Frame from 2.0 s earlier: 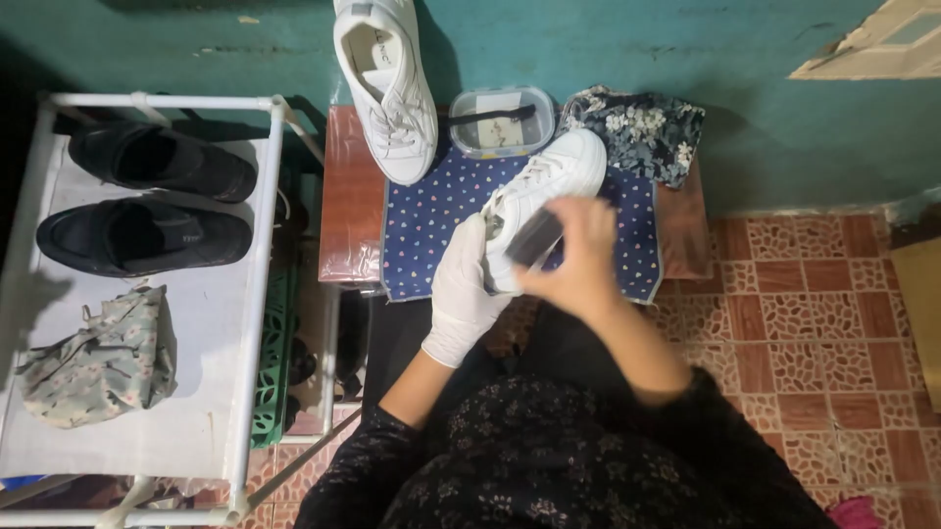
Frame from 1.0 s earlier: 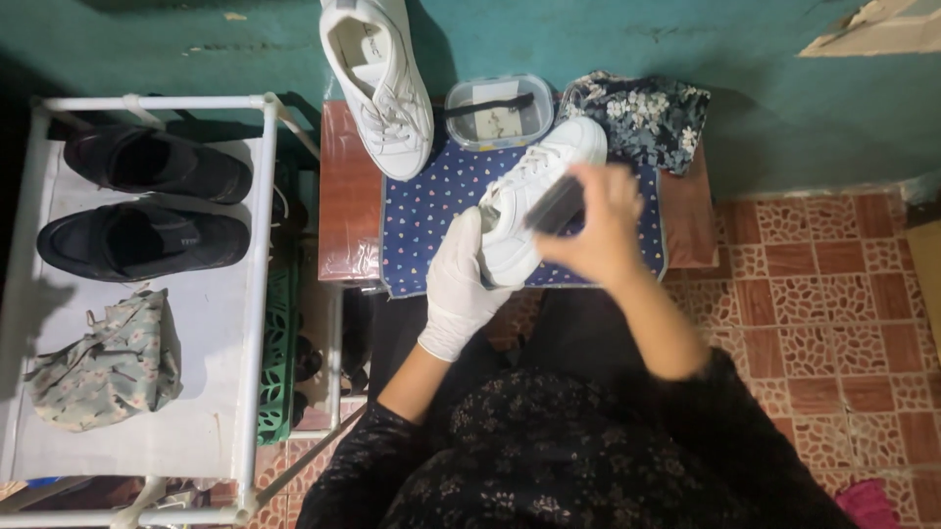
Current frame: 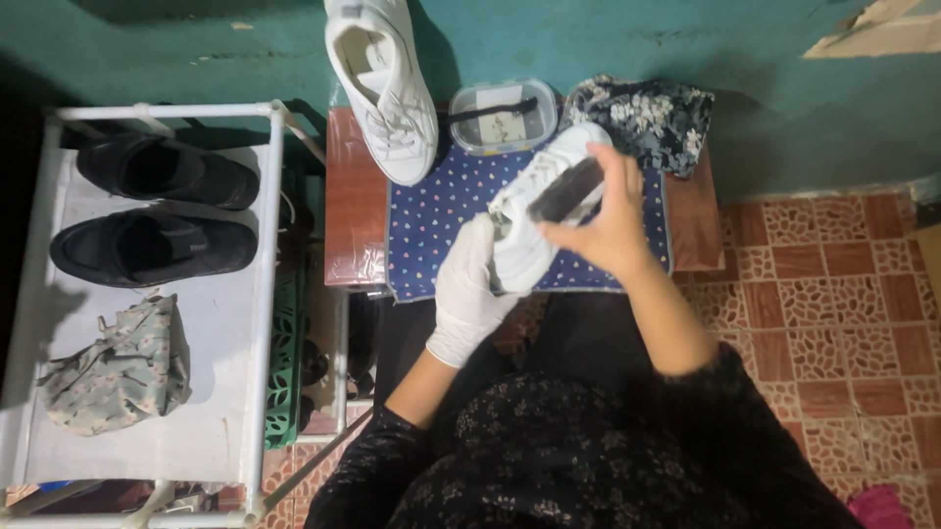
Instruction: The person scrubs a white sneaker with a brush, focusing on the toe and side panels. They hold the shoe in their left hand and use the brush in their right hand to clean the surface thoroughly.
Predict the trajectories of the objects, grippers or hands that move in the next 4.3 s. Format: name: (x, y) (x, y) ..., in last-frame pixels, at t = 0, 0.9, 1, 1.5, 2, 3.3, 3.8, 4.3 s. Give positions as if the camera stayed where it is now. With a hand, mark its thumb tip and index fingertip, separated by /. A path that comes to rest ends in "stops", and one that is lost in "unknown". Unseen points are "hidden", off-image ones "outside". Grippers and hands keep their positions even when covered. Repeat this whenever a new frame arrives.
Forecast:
dark shoe brush: (568, 191) (541, 221) (549, 206) (540, 218) (549, 205) (529, 238) (551, 215) (537, 232)
right hand: (545, 232)/(589, 145) (528, 265)/(538, 168) (531, 250)/(553, 151) (523, 263)/(542, 167) (531, 240)/(553, 166) (517, 283)/(531, 193) (535, 247)/(558, 177) (524, 265)/(542, 194)

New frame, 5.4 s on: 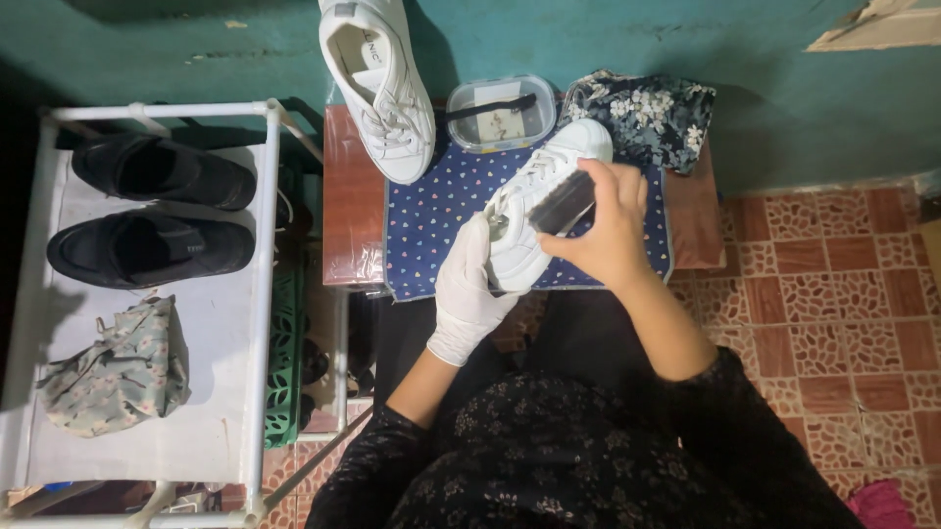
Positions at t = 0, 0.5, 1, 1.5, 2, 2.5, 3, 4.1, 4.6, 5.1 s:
dark shoe brush: (563, 204) (544, 219) (533, 231) (554, 205) (565, 204) (541, 243) (546, 238) (566, 233) (562, 248) (544, 270)
left hand: (532, 271)/(480, 217) (531, 279)/(487, 223) (528, 276)/(481, 223) (529, 279)/(487, 221) (528, 275)/(480, 213) (523, 276)/(463, 212) (521, 277)/(465, 213) (526, 281)/(464, 208) (521, 269)/(469, 212) (515, 266)/(457, 208)
right hand: (546, 236)/(583, 164) (531, 262)/(556, 183) (527, 275)/(539, 189) (539, 242)/(565, 162) (550, 242)/(582, 163) (523, 286)/(543, 208) (520, 272)/(551, 203) (547, 265)/(577, 195) (542, 281)/(570, 218) (532, 307)/(550, 236)

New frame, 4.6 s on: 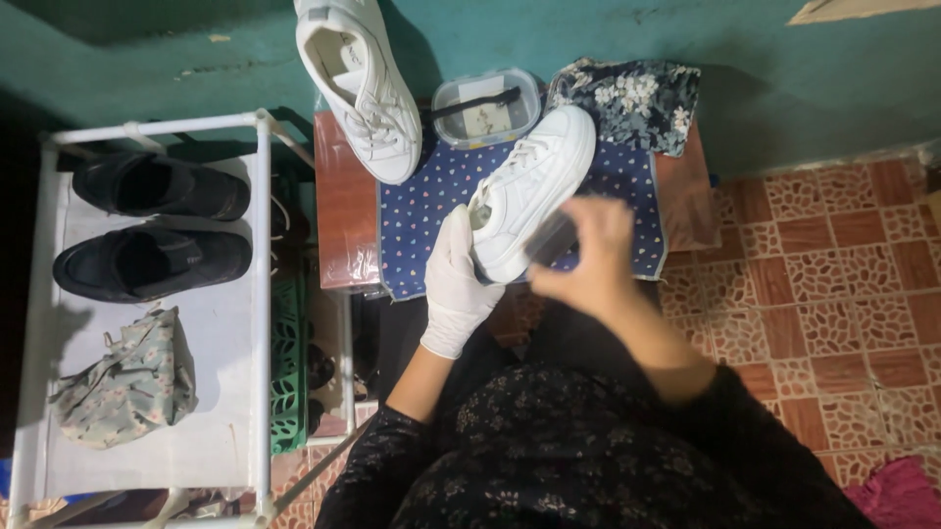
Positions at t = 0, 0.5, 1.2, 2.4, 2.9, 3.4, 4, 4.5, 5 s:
dark shoe brush: (551, 238) (535, 261) (545, 225) (541, 203) (523, 227) (517, 227) (517, 217) (549, 204) (537, 242)
left hand: (513, 262)/(456, 208) (506, 259)/(445, 204) (482, 227)/(452, 196) (498, 250)/(459, 212) (498, 245)/(454, 208) (505, 254)/(466, 213) stops
right hand: (534, 273)/(557, 208) (526, 299)/(538, 227) (522, 254)/(555, 191) (524, 234)/(558, 165) (512, 262)/(530, 192) (506, 272)/(517, 186) (509, 261)/(515, 173) (534, 240)/(560, 166) (530, 284)/(542, 208)

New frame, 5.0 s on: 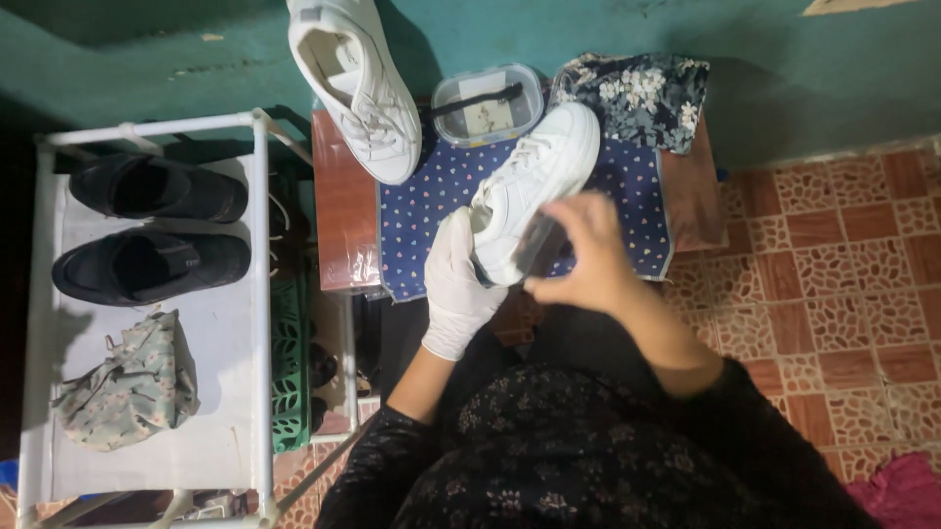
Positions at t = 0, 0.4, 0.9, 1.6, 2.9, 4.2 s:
dark shoe brush: (540, 244) (565, 225) (549, 250) (549, 252) (534, 236) (530, 242)
right hand: (532, 286)/(544, 209) (545, 258)/(587, 190) (523, 293)/(555, 216) (531, 289)/(561, 217) (511, 275)/(550, 221) (503, 287)/(545, 209)

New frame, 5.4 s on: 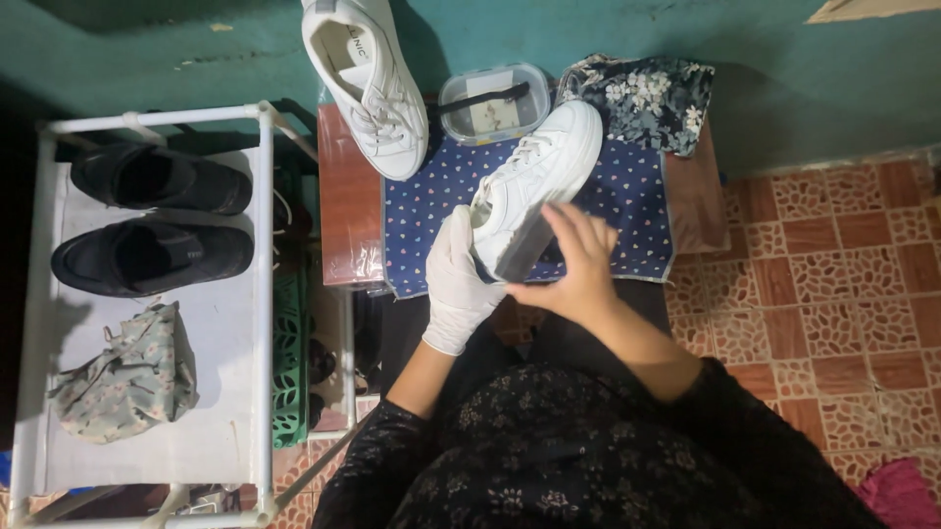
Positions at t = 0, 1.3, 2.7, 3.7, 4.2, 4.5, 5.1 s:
dark shoe brush: (525, 245) (549, 223) (532, 241) (559, 203) (538, 226) (541, 218) (536, 207)
right hand: (506, 287)/(541, 209) (523, 258)/(560, 197) (516, 286)/(543, 207) (536, 238)/(578, 179) (516, 267)/(545, 200) (520, 258)/(548, 195) (515, 244)/(541, 183)

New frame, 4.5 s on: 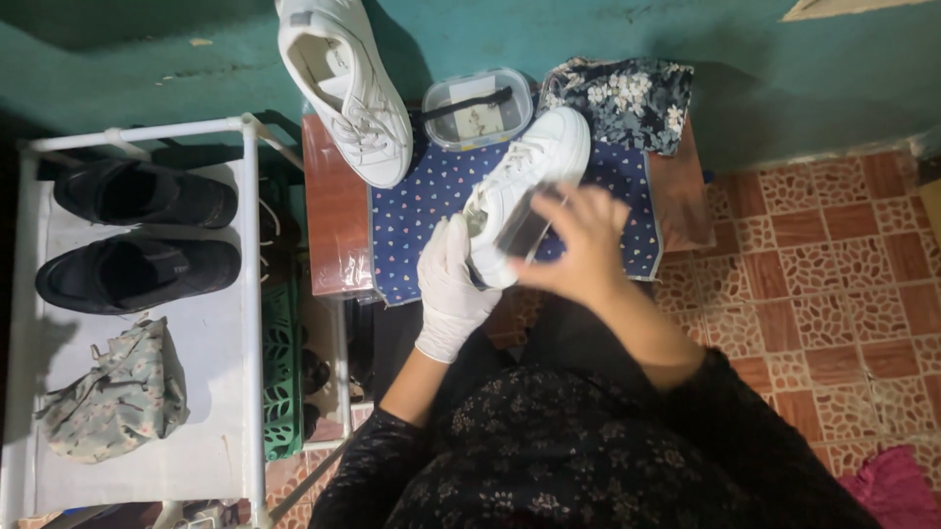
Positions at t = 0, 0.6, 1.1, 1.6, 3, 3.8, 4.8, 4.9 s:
dark shoe brush: (526, 222) (520, 211) (510, 246) (520, 246) (551, 214) (547, 229) (594, 216) (606, 217)
right hand: (507, 263)/(532, 199) (501, 249)/(525, 188) (501, 294)/(512, 228) (504, 285)/(526, 223) (525, 254)/(559, 198) (523, 266)/(549, 210) (595, 251)/(629, 185) (652, 221)/(613, 188)

